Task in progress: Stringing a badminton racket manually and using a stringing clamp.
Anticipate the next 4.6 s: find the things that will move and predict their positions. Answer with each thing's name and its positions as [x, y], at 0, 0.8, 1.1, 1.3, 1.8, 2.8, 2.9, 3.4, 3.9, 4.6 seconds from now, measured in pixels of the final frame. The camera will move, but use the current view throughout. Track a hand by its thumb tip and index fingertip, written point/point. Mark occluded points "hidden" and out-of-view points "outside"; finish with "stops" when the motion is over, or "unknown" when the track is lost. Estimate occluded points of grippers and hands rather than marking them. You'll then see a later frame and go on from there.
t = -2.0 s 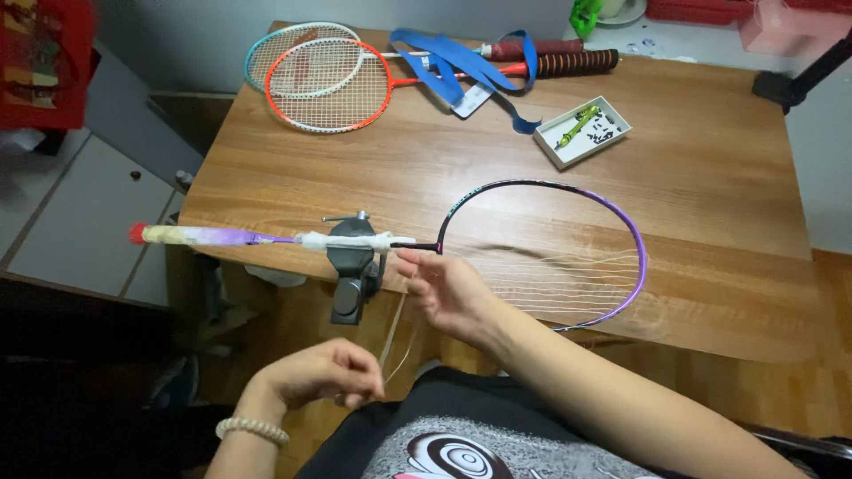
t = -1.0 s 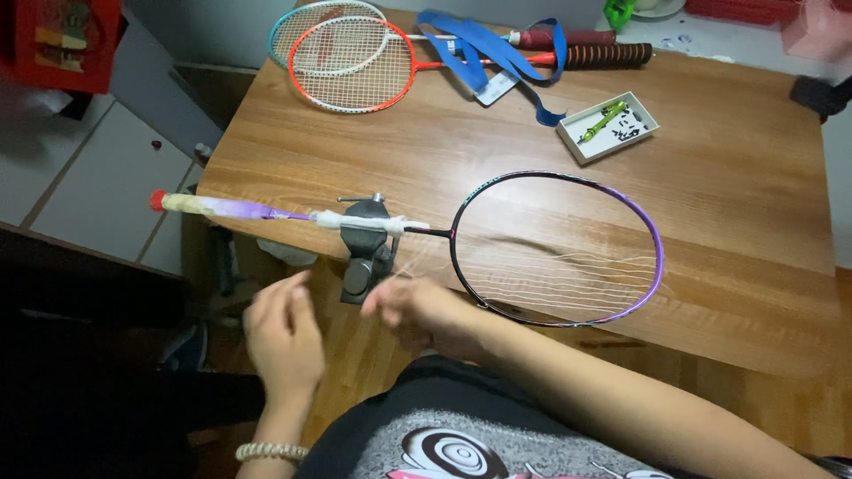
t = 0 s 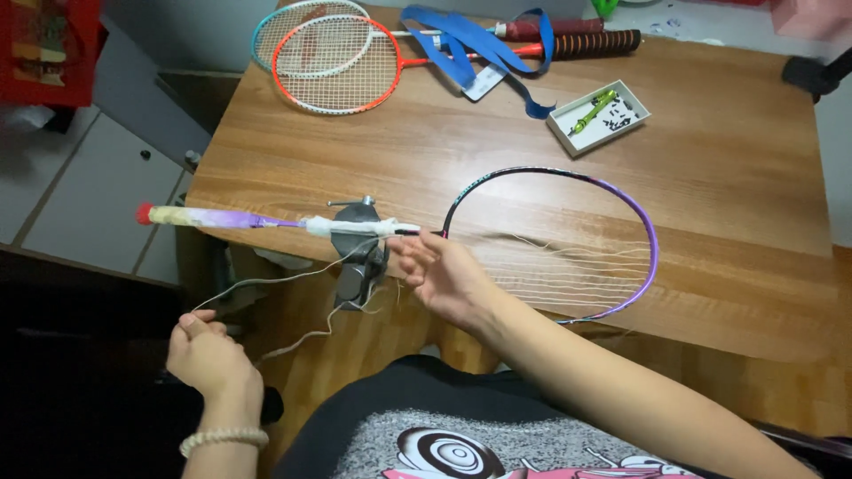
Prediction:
white badminton string: [319, 270] [410, 279] [435, 265] [434, 267] [398, 272] [344, 299] [313, 263] [408, 294] [336, 275] [381, 257]
left hand: [184, 319]/[210, 323] [305, 306]/[320, 300] [428, 261]/[444, 263] [424, 257]/[439, 266] [381, 278]/[380, 271] [313, 280]/[325, 266] [224, 297]/[238, 289] [365, 282]/[395, 298] [230, 316]/[251, 312] [352, 266]/[374, 281]
right hand: [423, 230]/[395, 240] [416, 274]/[415, 284] [415, 291]/[433, 304] [414, 292]/[431, 306] [391, 297]/[388, 315] [351, 341]/[347, 334] [387, 253]/[375, 256] [326, 400]/[325, 416] [449, 242]/[428, 246] [404, 323]/[393, 309]

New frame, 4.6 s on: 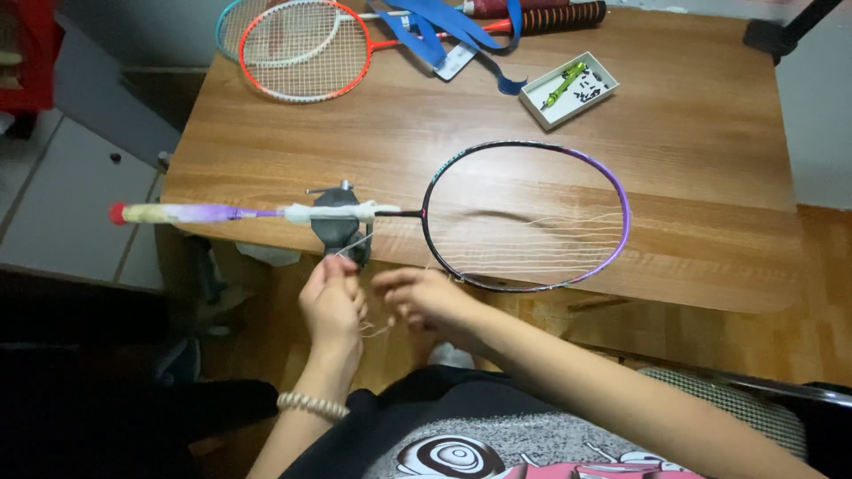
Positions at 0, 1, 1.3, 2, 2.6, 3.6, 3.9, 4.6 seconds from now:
white badminton string: [357, 245] [374, 250] [369, 293] [421, 263] [412, 274] [399, 282] [407, 285] [400, 281]
left hand: [329, 257]/[352, 270] [344, 259]/[362, 268] [349, 300]/[365, 311] [410, 262]/[430, 263] [408, 285]/[422, 286] [401, 316]/[421, 305] [374, 274]/[409, 286] [397, 292]/[401, 315]
right hand: [386, 307]/[375, 296] [406, 260]/[386, 257] [397, 264]/[372, 267] [403, 300]/[414, 315] [401, 326]/[404, 350] [401, 315]/[381, 327] [405, 339]/[385, 351] [409, 268]/[388, 268]

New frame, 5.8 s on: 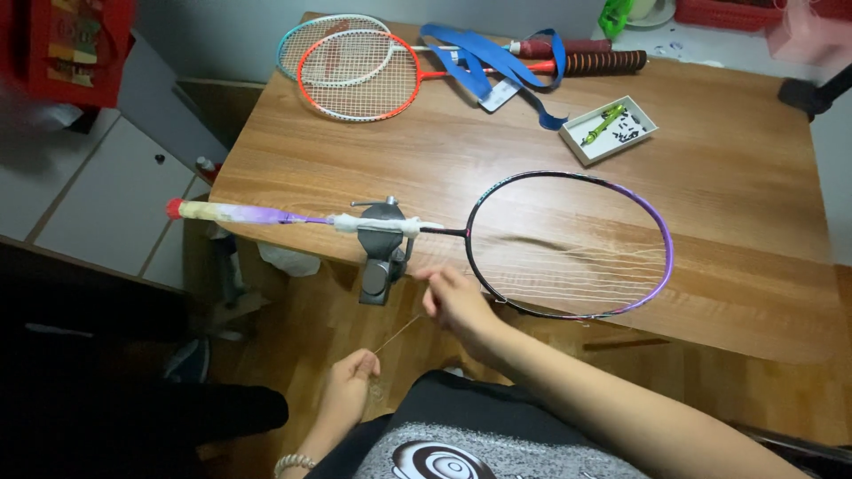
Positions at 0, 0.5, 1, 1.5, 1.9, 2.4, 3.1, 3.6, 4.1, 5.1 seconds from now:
white badminton string: [403, 329] [439, 280] [434, 273] [400, 297] [411, 280] [454, 271] [413, 294] [431, 322] [443, 282] [437, 295]
left hand: [374, 353]/[375, 377] [426, 293]/[446, 300] [419, 272]/[433, 287] [390, 305]/[399, 319] [356, 336]/[363, 351] [446, 262]/[469, 273] [403, 318]/[412, 311] [415, 344]/[415, 350] [434, 282]/[454, 295] [420, 272]/[452, 283]
right hand: [435, 278]/[417, 282] [412, 366]/[404, 381] [418, 350]/[415, 366] [420, 270]/[405, 271] [429, 270]/[412, 273] [446, 287]/[442, 302] [411, 340]/[405, 348] [431, 275]/[413, 280] [425, 392]/[414, 404] [412, 377]/[410, 398]

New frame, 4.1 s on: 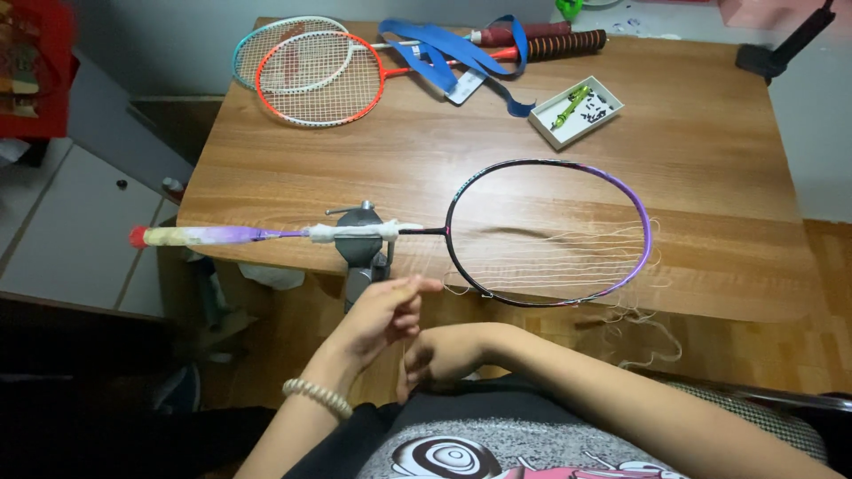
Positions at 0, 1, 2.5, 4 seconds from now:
white badminton string: [421, 275] [415, 289] [354, 257] [547, 271]
left hand: [410, 276]/[432, 287] [395, 268]/[428, 276] [337, 282]/[343, 274] [433, 270]/[449, 282]
right hand: [414, 387]/[404, 400] [397, 374]/[398, 395] [392, 356]/[364, 330] [688, 244]/[648, 232]

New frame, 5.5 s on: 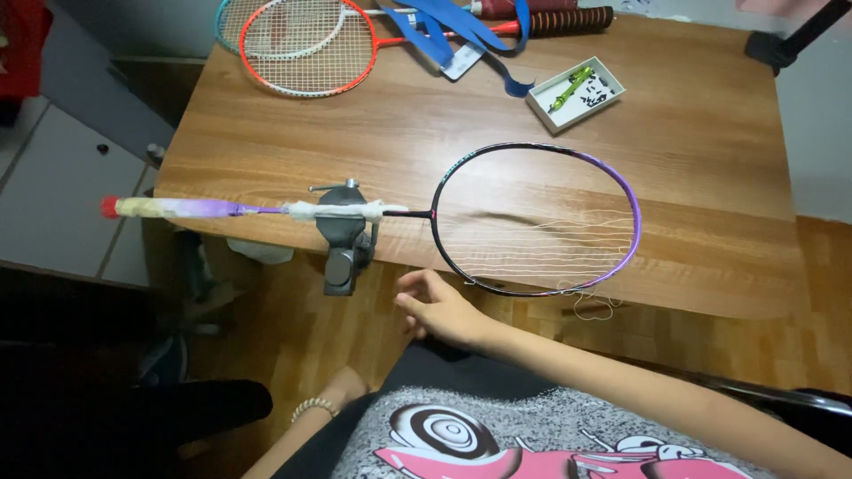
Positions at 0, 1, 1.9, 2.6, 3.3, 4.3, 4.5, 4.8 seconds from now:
white badminton string: [399, 299] [400, 321] [416, 259] [407, 284] [405, 289] [413, 273] [407, 285] [400, 291]
left hand: [364, 370]/[370, 375] [386, 255]/[415, 261] [407, 251]/[420, 267] [400, 304]/[408, 307] [391, 295]/[412, 287] [396, 262]/[417, 252] [412, 250]/[428, 258] [402, 266]/[397, 255]
right hand: [400, 298]/[400, 283] [397, 385]/[399, 390] [408, 277]/[409, 296] [404, 348]/[411, 367] [395, 356]/[399, 377] [415, 307]/[416, 315] [429, 333]/[428, 336] [417, 324]/[412, 339]

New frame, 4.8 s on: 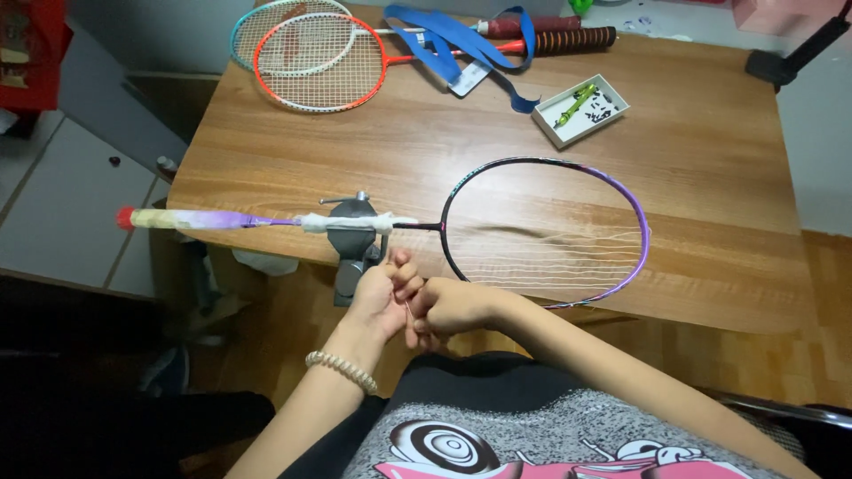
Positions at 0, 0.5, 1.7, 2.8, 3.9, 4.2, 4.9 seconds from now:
white badminton string: [406, 295] [404, 251] [397, 279] [417, 281] [428, 285] [430, 255] [393, 264]
left hand: [409, 270]/[404, 259] [395, 248]/[399, 256] [382, 303]/[393, 316] [402, 247]/[414, 263] [384, 284]/[399, 295] [432, 227]/[449, 247] [375, 292]/[378, 288]
right hand: [423, 328]/[418, 343] [414, 269]/[401, 243] [411, 245]/[399, 239] [439, 327]/[421, 324] [425, 254]/[423, 269] [432, 243]/[413, 267] [425, 313]/[419, 312]

